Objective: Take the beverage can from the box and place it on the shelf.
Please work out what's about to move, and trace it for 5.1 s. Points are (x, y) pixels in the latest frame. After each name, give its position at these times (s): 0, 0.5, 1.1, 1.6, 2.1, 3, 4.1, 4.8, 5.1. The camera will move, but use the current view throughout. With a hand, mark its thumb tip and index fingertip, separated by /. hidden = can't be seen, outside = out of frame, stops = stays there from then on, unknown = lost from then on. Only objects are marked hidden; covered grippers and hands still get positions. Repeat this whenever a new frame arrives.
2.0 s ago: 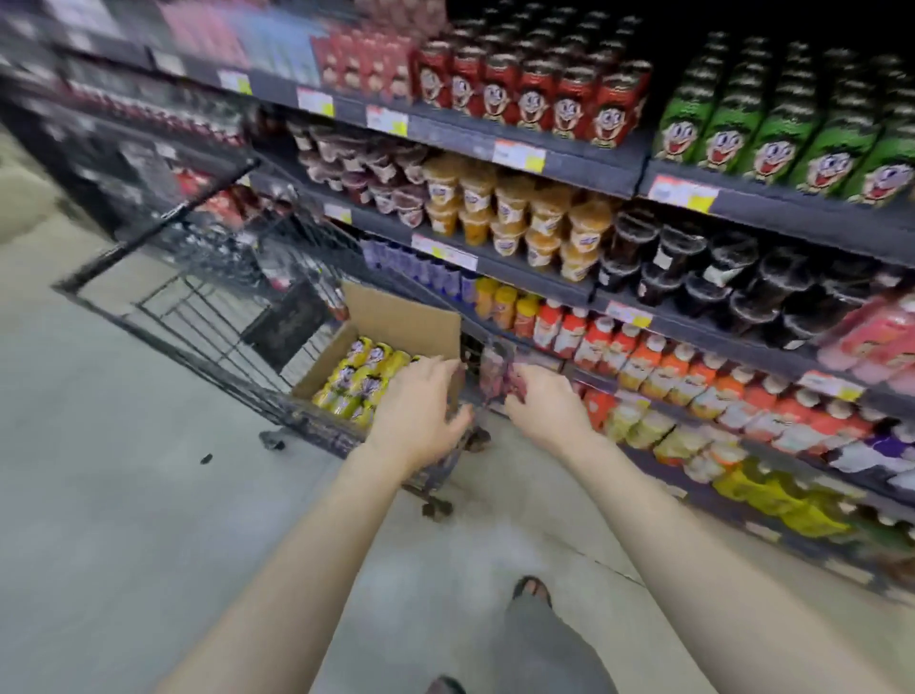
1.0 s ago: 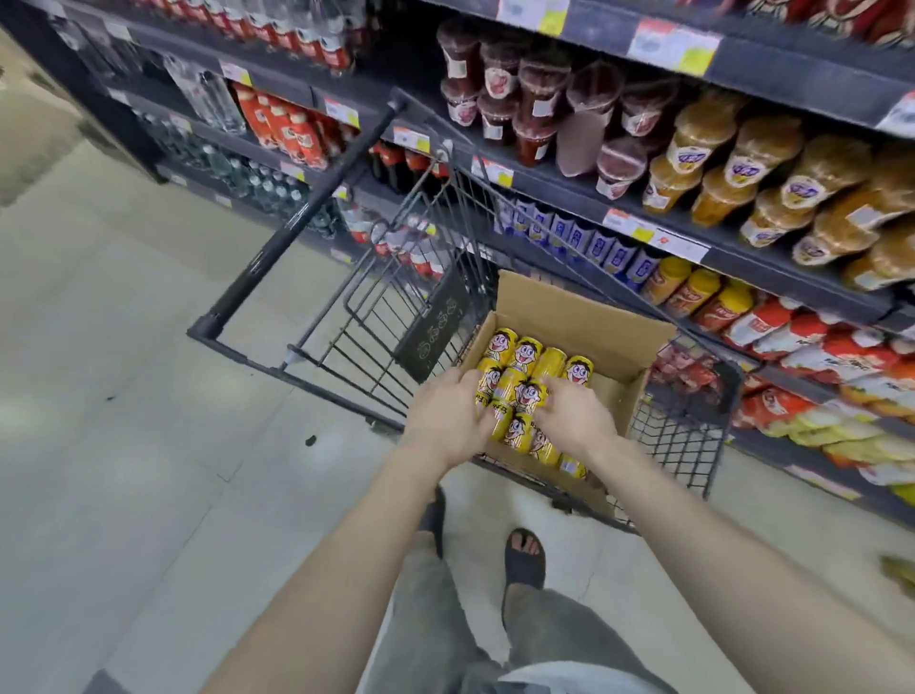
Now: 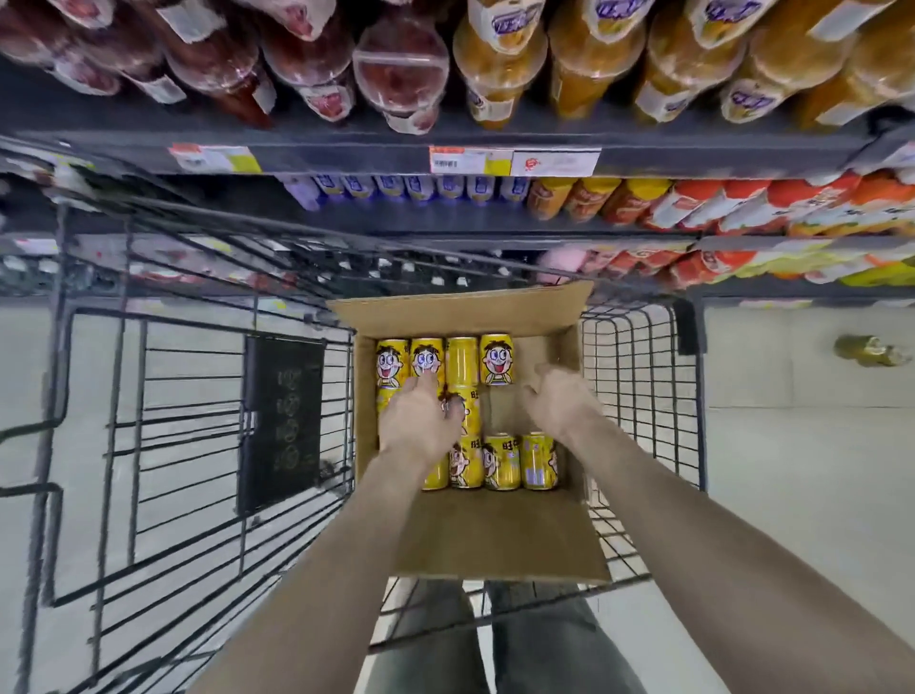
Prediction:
yellow cartoon-face milk can: (496, 359) (496, 359) (517, 361) (525, 363) (668, 369) hidden hidden hidden hidden
yellow cartoon-face milk can: (462, 361) (462, 361) (474, 357) (463, 361) (505, 326) hidden hidden hidden hidden
left hand: (456, 397)/(435, 377) (467, 376)/(448, 355) (497, 360)/(457, 348) (484, 370)/(455, 353) (560, 367)/(492, 265) unknown
right hand: (528, 387)/(535, 388) (491, 352)/(512, 357) (499, 354)/(523, 360) (501, 360)/(526, 347) (610, 384)/(686, 279) unknown

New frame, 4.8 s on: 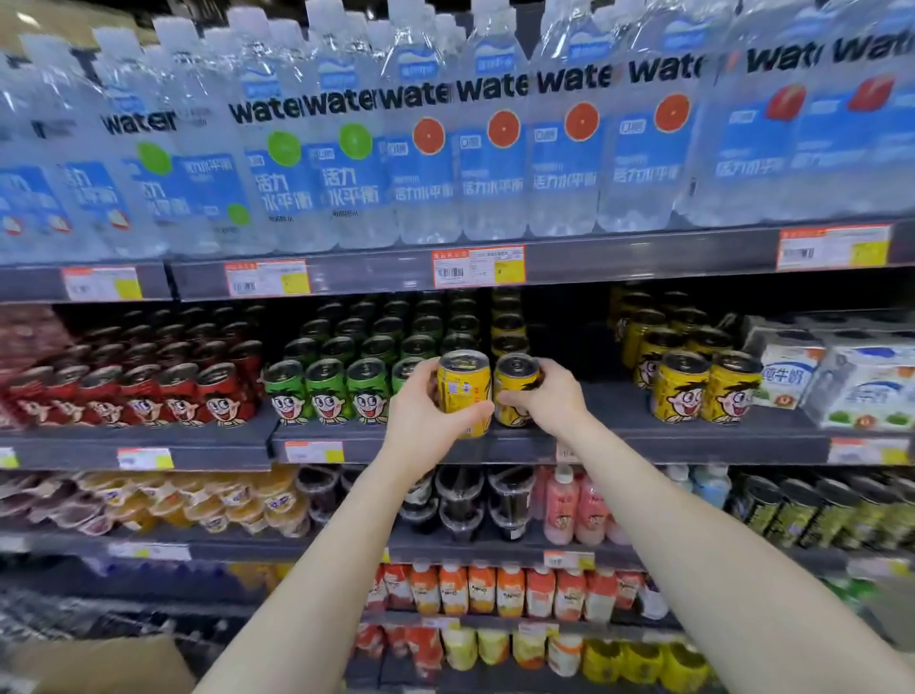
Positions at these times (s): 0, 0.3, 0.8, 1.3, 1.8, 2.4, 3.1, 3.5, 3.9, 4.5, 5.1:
yellow cartoon-face milk can: (465, 393) (469, 392) (471, 397) (523, 376) (584, 375) (560, 352) (545, 316) (540, 309) stops
left hand: (490, 407)/(456, 369) (492, 407)/(459, 368) (494, 414)/(461, 372) (535, 404)/(513, 350) (539, 398)/(516, 343) (534, 385)/(508, 335) (527, 371)/(504, 319) (513, 369)/(492, 316) (507, 372)/(492, 315) (529, 392)/(503, 341) (294, 570)/(270, 488)
right hand: (498, 399)/(517, 371) (499, 400)/(526, 366) (510, 409)/(537, 364) (506, 387)/(522, 347) (569, 376)/(585, 349) (546, 358)/(568, 336) (532, 319)/(550, 306) (531, 314)/(544, 306) (526, 315)/(544, 305) (571, 356)/(568, 325) (334, 526)/(337, 458)

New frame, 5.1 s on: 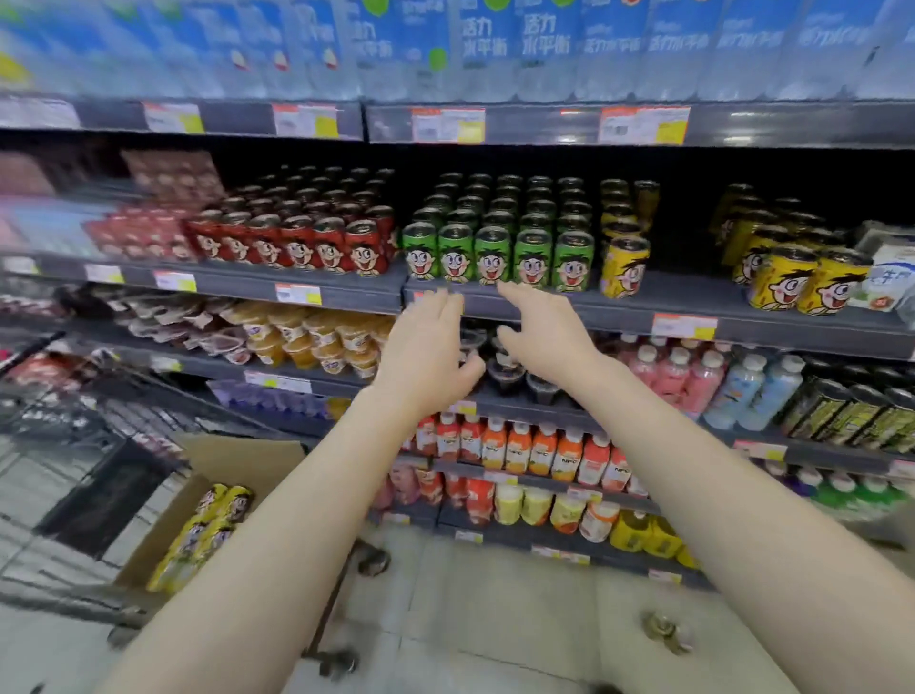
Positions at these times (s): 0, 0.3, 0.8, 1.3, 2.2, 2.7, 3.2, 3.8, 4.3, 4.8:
yellow cartoon-face milk can: hidden hidden (232, 542) (232, 542) (232, 542) (243, 538) (223, 478) (198, 368) (345, 369) (601, 383)
yellow cartoon-face milk can: hidden hidden hidden (212, 535) (212, 535) (221, 536) (190, 483) (184, 353) (287, 331) (506, 340)
left hand: (479, 347)/(456, 292) (244, 440)/(227, 397) (69, 508)/(48, 469) (108, 494)/(100, 482) (202, 542)/(200, 536) (229, 541)/(217, 535) (191, 498)/(194, 475) (181, 372)/(196, 334) (293, 361)/(295, 299) (523, 377)/(501, 301)
right hand: (504, 325)/(503, 280) (294, 410)/(299, 363) (141, 475)/(145, 439) (185, 473)/(205, 458) (230, 526)/(245, 535) (234, 533)/(256, 539) (208, 482)/(234, 470) (190, 365)/(231, 354) (321, 359)/(403, 325) (571, 369)/(625, 341)

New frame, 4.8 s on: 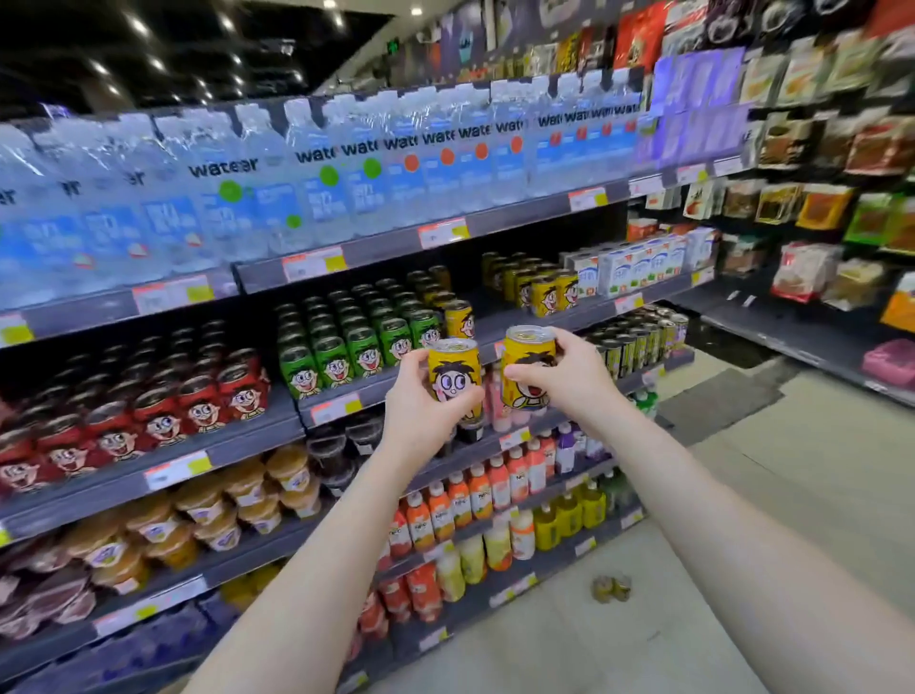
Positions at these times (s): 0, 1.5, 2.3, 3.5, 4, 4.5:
yellow cartoon-face milk can: (529, 366) (500, 297) (471, 291) (455, 284) (452, 281) (450, 277)
yellow cartoon-face milk can: (455, 378) (485, 297) (476, 286) (460, 280) (478, 281) (494, 283)
left hand: (479, 394)/(438, 356) (504, 301)/(466, 289) (494, 293)/(458, 274) (477, 288)/(447, 269) (495, 288)/(461, 269) (501, 292)/(472, 264)
right hand: (507, 369)/(521, 344) (489, 305)/(489, 292) (461, 297)/(465, 291) (452, 296)/(455, 293) (475, 261)/(475, 267) (486, 287)/(483, 274)

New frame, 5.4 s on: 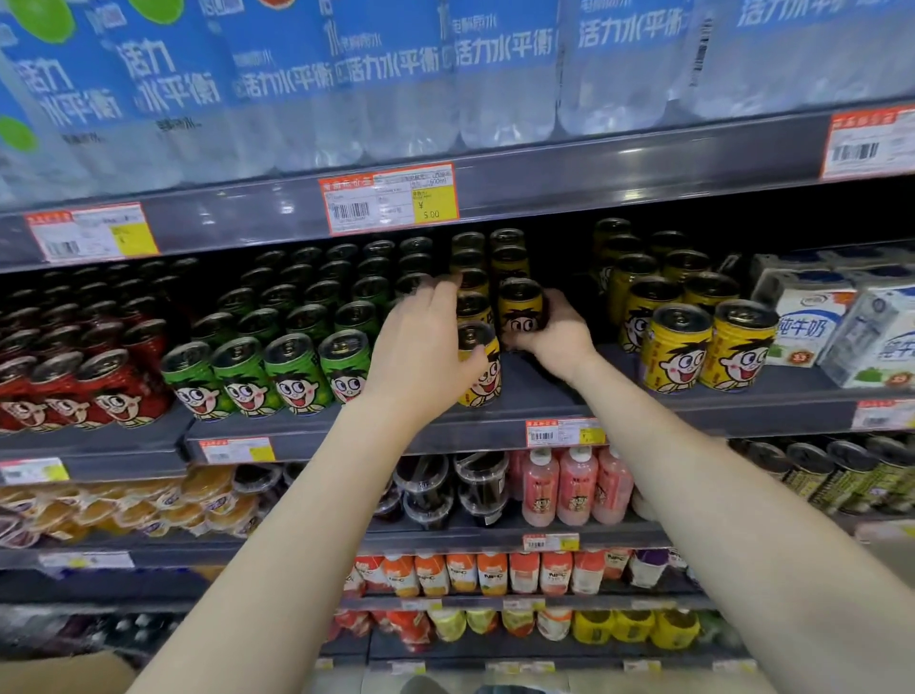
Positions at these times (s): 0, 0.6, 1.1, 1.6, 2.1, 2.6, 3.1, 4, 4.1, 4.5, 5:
left hand: (478, 346)/(452, 289) (497, 354)/(465, 295) (499, 409)/(462, 338) (332, 612)/(289, 528) outside outside outside outside outside outside outside
right hand: (503, 339)/(530, 302) (497, 325)/(517, 291) (538, 370)/(537, 332) (387, 576)/(374, 516) outside outside outside outside outside outside outside

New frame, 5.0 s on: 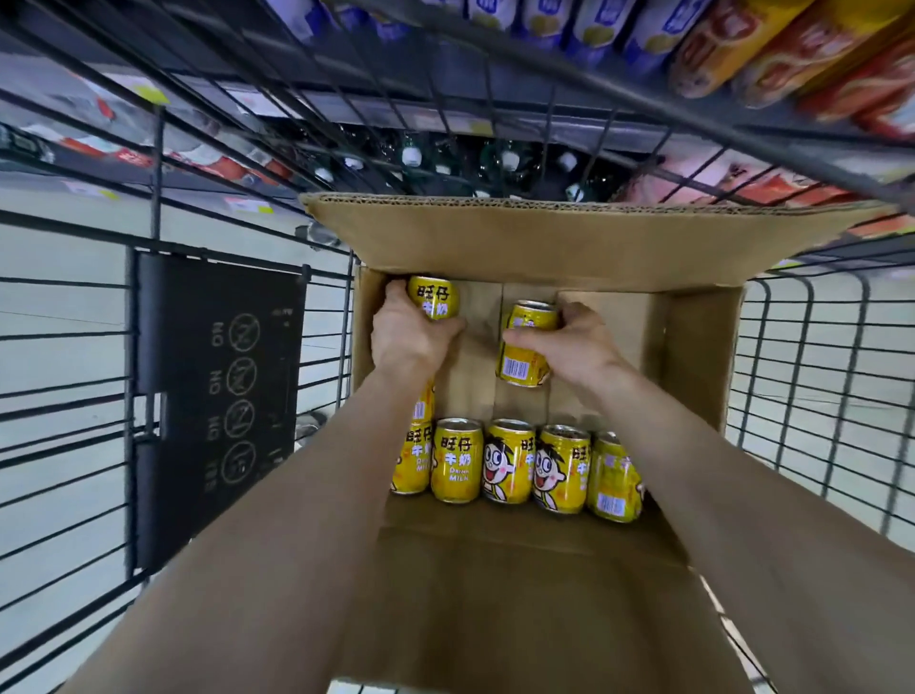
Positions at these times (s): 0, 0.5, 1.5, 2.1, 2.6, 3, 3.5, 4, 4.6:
yellow cartoon-face milk can: (528, 343) (598, 348) hidden hidden hidden hidden hidden hidden hidden
yellow cartoon-face milk can: (432, 308) (461, 341) hidden hidden hidden hidden hidden hidden hidden
left hand: (466, 316)/(414, 292) (520, 381)/(443, 298) unknown
right hand: (500, 338)/(529, 321) (576, 366)/(593, 321) unknown

